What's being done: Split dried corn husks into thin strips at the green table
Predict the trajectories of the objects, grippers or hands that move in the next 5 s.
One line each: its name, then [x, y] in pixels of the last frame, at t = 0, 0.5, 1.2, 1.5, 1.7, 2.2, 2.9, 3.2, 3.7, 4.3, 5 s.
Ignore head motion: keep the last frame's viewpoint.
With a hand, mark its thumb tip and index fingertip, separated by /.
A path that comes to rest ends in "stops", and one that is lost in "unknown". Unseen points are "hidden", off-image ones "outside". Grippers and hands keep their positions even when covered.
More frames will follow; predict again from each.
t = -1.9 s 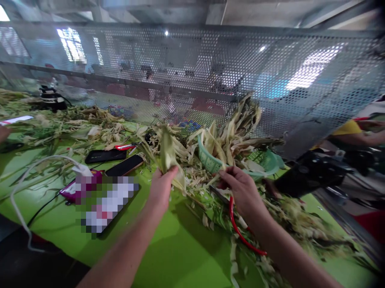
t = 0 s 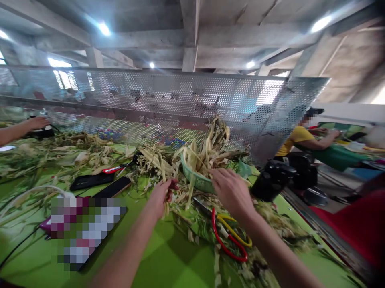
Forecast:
wide pale green corn husk: [238, 173] [235, 169] [184, 180] [187, 181] [186, 181] [185, 180] [187, 177] [190, 174] [182, 176] [176, 151] [198, 165]
bunch of thin husk strips: [165, 186] [168, 184] [176, 178] [177, 177] [173, 176] [174, 178] [178, 183] [181, 185] [166, 170] [169, 144] [192, 189]
left hand: [175, 179]/[177, 182] [180, 180]/[182, 184] [189, 187]/[187, 180] [185, 188]/[188, 185] [180, 188]/[180, 189] [188, 189]/[187, 185] [189, 194]/[189, 191] [187, 192]/[187, 190] [182, 181]/[182, 183] [188, 154]/[182, 154] [202, 181]/[207, 186]
right hand: [214, 180]/[206, 174] [248, 170]/[244, 168] [193, 196]/[193, 187] [196, 192]/[194, 190] [195, 190]/[195, 190] [192, 192]/[193, 192] [193, 194]/[194, 196] [193, 195]/[195, 198] [201, 184]/[203, 187] [221, 170]/[224, 175] [205, 183]/[209, 190]

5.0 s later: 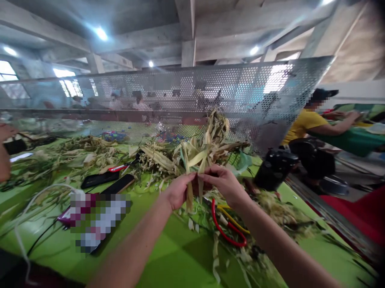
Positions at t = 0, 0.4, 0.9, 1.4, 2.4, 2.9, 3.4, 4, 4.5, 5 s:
bunch of thin husk strips: [189, 181] [178, 181] [175, 189] [169, 183] [168, 188] [171, 189] [172, 187] stops
left hand: [198, 172]/[204, 177] [188, 181]/[187, 187] [179, 174]/[184, 178] [168, 167]/[172, 168] [163, 167]/[168, 172] [163, 168]/[168, 172] [172, 170]/[173, 173] [165, 171]/[174, 170] [171, 172]/[176, 170] [174, 173]/[179, 172]
right hand: [199, 174]/[205, 180] [188, 185]/[190, 182] [188, 179]/[190, 179] [178, 198]/[184, 202] [173, 206]/[181, 208] [181, 206]/[184, 208] [176, 202]/[181, 206] [178, 200]/[182, 211] [176, 194]/[181, 210] [176, 196]/[182, 204]

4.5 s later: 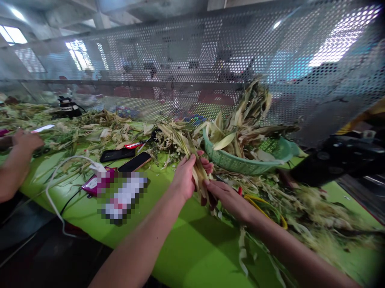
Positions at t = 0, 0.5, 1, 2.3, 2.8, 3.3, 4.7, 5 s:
bunch of thin husk strips: [199, 172] [200, 171] [200, 170] [199, 170] [214, 165] [225, 164] [196, 172] [195, 172]
left hand: [196, 155]/[201, 153] [199, 157]/[206, 155] [199, 156]/[205, 155] [202, 155]/[206, 159] [222, 171]/[222, 169] [222, 171]/[223, 167] [186, 152]/[190, 154] [185, 150]/[188, 154]
right hand: [203, 180]/[206, 197] [203, 183]/[208, 192] [203, 184]/[207, 191] [196, 189]/[195, 191] [219, 171]/[215, 161] [225, 166]/[222, 167] [202, 182]/[200, 195] [202, 183]/[197, 196]

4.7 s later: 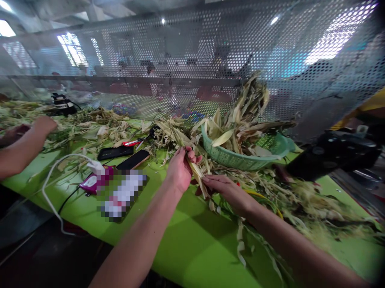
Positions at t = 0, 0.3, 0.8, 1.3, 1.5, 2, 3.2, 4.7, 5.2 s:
bunch of thin husk strips: [195, 168] [194, 169] [193, 168] [192, 163] [193, 165] [191, 163] [212, 178] [207, 165] [212, 163]
single narrow husk strip: hidden hidden hidden hidden hidden [244, 200] [231, 174] [225, 153] [227, 153]
left hand: [186, 148]/[189, 150] [184, 147]/[187, 150] [192, 146]/[194, 154] [199, 147]/[194, 159] [197, 146]/[197, 159] [196, 146]/[196, 158] [221, 164]/[223, 178] [212, 165]/[219, 177] [214, 167]/[217, 174]
right hand: [202, 178]/[199, 190] [202, 179]/[197, 191] [196, 185]/[200, 198] [248, 195]/[244, 193] [251, 205]/[250, 204] [238, 197]/[240, 200] [239, 167]/[246, 171] [226, 159]/[233, 163] [232, 155]/[234, 157]

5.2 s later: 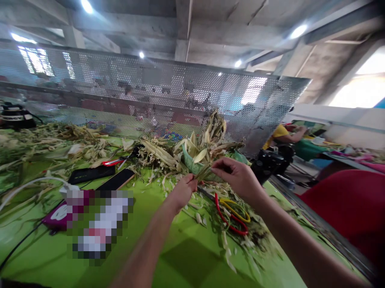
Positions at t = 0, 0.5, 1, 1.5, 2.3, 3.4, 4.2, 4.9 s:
bunch of thin husk strips: [197, 178] [207, 191] [207, 188] [195, 182] [196, 180] [190, 185] [195, 184] [191, 178]
single narrow husk strip: [208, 168] [214, 179] [214, 176] [204, 181] [204, 183] [206, 181] [201, 187] [204, 186]
left hand: [199, 181]/[202, 186] [205, 193]/[211, 206] [204, 191]/[212, 202] [201, 182]/[202, 187] [199, 179]/[199, 187] [193, 174]/[195, 178] [197, 182]/[199, 189] [195, 176]/[194, 181]
right hand: [212, 169]/[213, 171] [219, 172]/[219, 175] [217, 169]/[219, 171] [209, 181]/[206, 179] [208, 187]/[207, 185] [208, 184]/[206, 187] [207, 195]/[202, 197] [201, 187]/[200, 191]

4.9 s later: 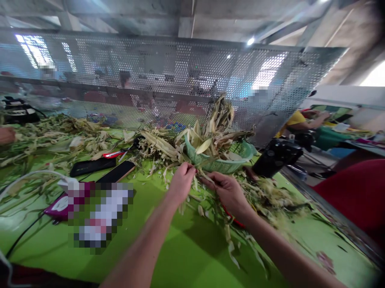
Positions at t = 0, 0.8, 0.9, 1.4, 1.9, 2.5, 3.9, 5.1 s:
bunch of thin husk strips: [192, 170] [192, 168] [191, 169] [195, 183] [194, 172] [187, 169] [195, 181] [191, 175]
single narrow husk strip: [206, 178] [194, 179] [195, 178] [217, 177] [204, 179] [195, 175] [216, 175] [204, 172]
left hand: [196, 168]/[196, 173] [193, 167]/[194, 169] [193, 169]/[194, 172] [209, 173]/[208, 178] [197, 169]/[197, 172] [188, 166]/[189, 171] [207, 170]/[201, 175] [196, 169]/[195, 175]
right hand: [202, 179]/[202, 183] [197, 181]/[193, 188] [198, 181]/[195, 189] [214, 173]/[211, 177] [203, 181]/[204, 188] [221, 169]/[210, 164] [210, 180]/[209, 181] [228, 161]/[214, 167]

